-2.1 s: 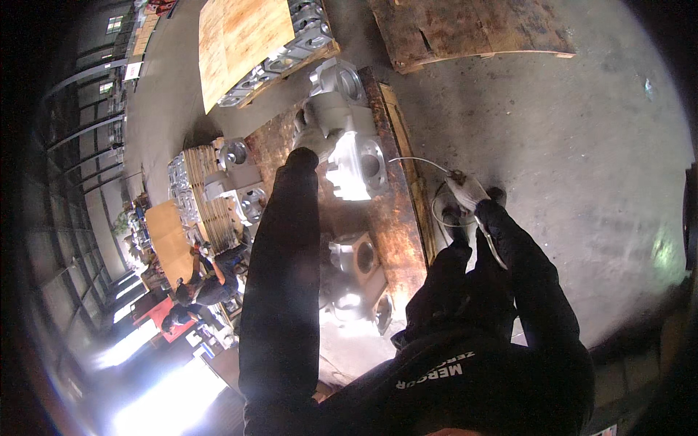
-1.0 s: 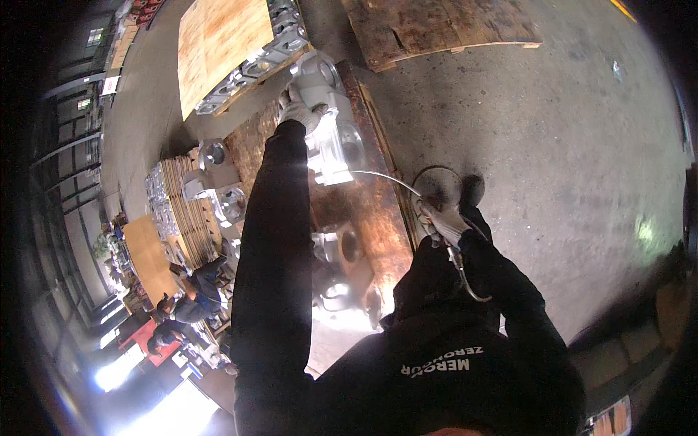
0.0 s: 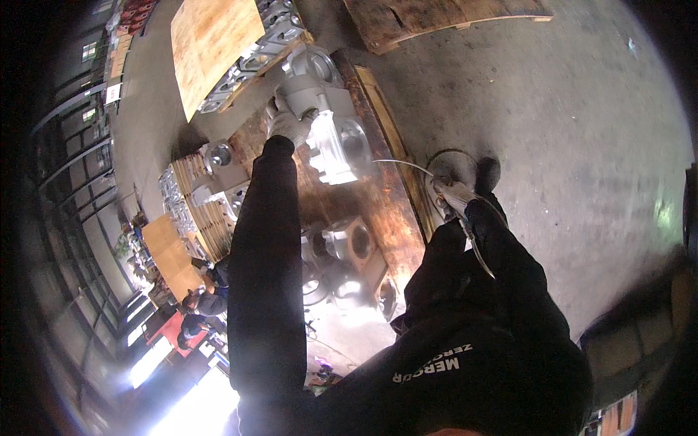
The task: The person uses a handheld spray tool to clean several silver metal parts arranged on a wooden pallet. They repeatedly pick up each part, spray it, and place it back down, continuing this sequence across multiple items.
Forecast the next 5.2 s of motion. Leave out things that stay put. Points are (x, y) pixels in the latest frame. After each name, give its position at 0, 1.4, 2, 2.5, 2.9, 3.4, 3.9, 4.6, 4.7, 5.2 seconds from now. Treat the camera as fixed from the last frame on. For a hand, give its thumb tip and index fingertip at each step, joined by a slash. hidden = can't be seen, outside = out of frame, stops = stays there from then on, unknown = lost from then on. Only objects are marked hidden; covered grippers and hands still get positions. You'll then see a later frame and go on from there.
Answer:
large silver metal casting: (323, 112) (313, 104) (312, 116) (304, 116) (304, 112) (302, 119) (318, 110) (305, 123) (318, 117) (331, 116)
spray gun with long curved nozzle and hose: (437, 181) (416, 157) (370, 154) (351, 149) (379, 138) (406, 157) (370, 75) (357, 84) (389, 93) (445, 98)
left hand: (314, 113)/(271, 88) (306, 101)/(283, 110) (245, 141)/(256, 134) (248, 132)/(254, 127) (249, 132)/(253, 128) (251, 132)/(255, 124) (274, 129)/(273, 124) (248, 120)/(254, 116) (262, 116)/(265, 110) (291, 121)/(294, 120)
right hand: (433, 183)/(438, 198) (417, 164)/(418, 155) (374, 162)/(380, 154) (351, 157)/(359, 146) (377, 159)/(383, 144) (405, 156)/(415, 144) (364, 86)/(371, 78) (356, 93)/(360, 81) (394, 99)/(402, 90) (442, 116)/(444, 103)

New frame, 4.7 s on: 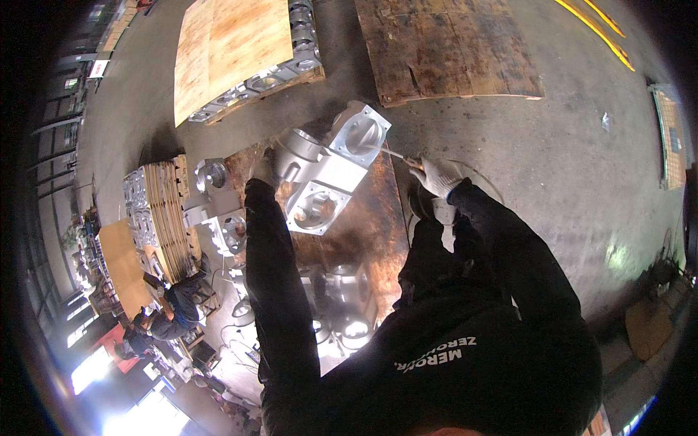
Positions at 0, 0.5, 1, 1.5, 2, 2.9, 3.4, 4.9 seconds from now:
large silver metal casting: (330, 169) (343, 169) (344, 208) (347, 202) stops
spray gun with long curved nozzle and hose: (412, 162) (458, 174) (491, 184) (454, 208) (443, 225) (442, 228) (443, 229) (446, 223)
left hand: (274, 157)/(276, 150) (303, 167)/(304, 166) (327, 239)/(321, 227) (351, 250)/(327, 211) (351, 248)/(327, 209) unknown
right hand: (417, 169)/(423, 161) (455, 189)/(456, 178) (487, 201)/(482, 191) (448, 212)/(451, 225) (439, 228)/(447, 242) (438, 229)/(448, 244) (437, 232)/(446, 246) (450, 229)/(445, 219)

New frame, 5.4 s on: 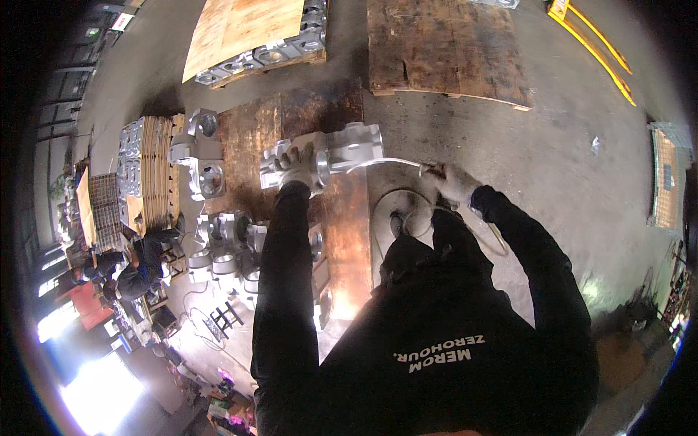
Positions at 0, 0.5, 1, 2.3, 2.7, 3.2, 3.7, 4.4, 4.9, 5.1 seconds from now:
large silver metal casting: (321, 154) (319, 163) (319, 162) (313, 165) (315, 165) (315, 165) (315, 165) (315, 165) (314, 173) (312, 174)
spray gun with long curved nozzle and hose: (430, 169) (465, 168) (448, 171) (438, 173) (442, 172) (442, 151) (450, 141) (479, 141) (458, 170) (469, 114)
left hand: (322, 193)/(310, 148) (320, 198)/(300, 158) (316, 199)/(299, 158) (308, 205)/(291, 163) (425, 198)/(410, 182) (580, 222)/(574, 217) (578, 204)/(572, 193) (413, 132)/(400, 116) (303, 160)/(286, 146) (290, 167)/(288, 166)
right hand: (432, 168)/(429, 168) (467, 162)/(471, 179) (445, 172)/(451, 187) (432, 174)/(440, 188) (439, 173)/(440, 173) (438, 156)/(437, 155) (443, 149)/(439, 152) (478, 151)/(476, 158) (455, 174)/(450, 173) (463, 134)/(461, 130)

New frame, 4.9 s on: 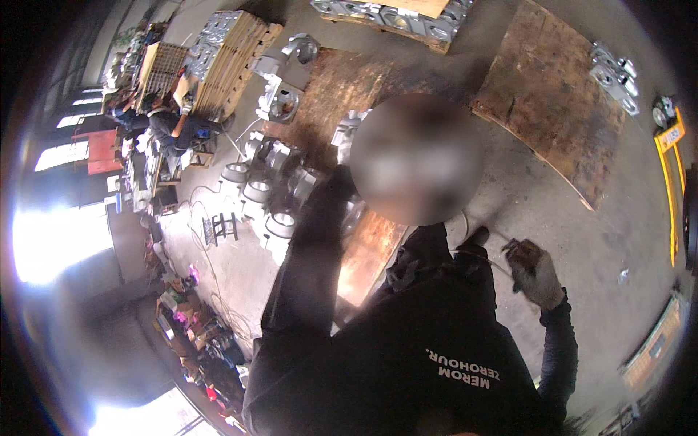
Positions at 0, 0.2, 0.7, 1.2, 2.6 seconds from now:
large silver metal casting: (384, 153) (380, 150) (388, 144) (390, 144) (382, 134)
spray gun with long curved nozzle and hose: (518, 249) (553, 202) (497, 215) (494, 235) (453, 227)
left hand: (388, 143)/(378, 120) (370, 140)/(367, 137) (356, 125)/(361, 121) (379, 126)/(366, 132) (368, 139)/(342, 114)
right hand: (514, 251)/(511, 245) (538, 215)/(538, 209) (491, 215)/(492, 211) (494, 247)/(492, 240) (449, 227)/(444, 241)

